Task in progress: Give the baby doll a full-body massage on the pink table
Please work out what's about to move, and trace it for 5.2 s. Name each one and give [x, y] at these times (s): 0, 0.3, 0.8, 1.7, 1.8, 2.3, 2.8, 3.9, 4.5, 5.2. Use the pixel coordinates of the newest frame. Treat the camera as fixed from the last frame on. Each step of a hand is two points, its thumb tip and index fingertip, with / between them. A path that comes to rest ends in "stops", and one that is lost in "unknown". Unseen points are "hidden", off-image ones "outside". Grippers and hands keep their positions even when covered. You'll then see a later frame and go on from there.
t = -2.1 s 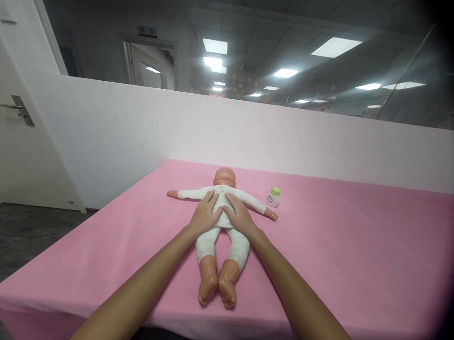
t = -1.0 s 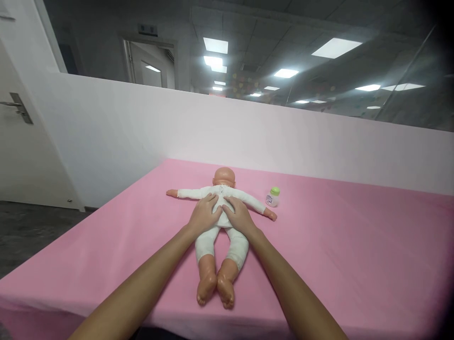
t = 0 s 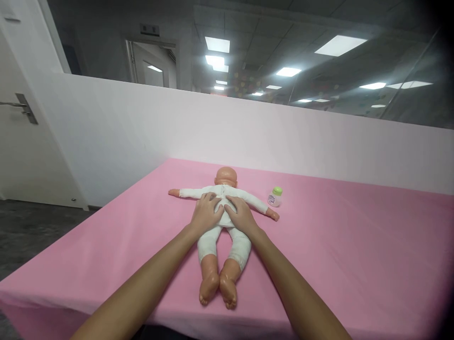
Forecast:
left hand: [221, 205]/[224, 201] [221, 205]/[222, 205] [221, 205]/[222, 198] [221, 208]/[221, 193] stops

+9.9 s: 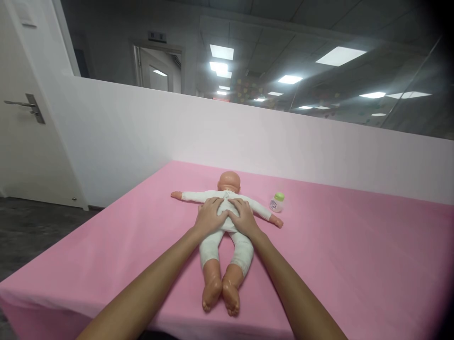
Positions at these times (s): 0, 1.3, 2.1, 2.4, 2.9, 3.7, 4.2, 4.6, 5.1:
right hand: [229, 210]/[227, 200] [228, 211]/[228, 195] [233, 200]/[229, 193] [232, 200]/[230, 192] [227, 209]/[229, 197] stops

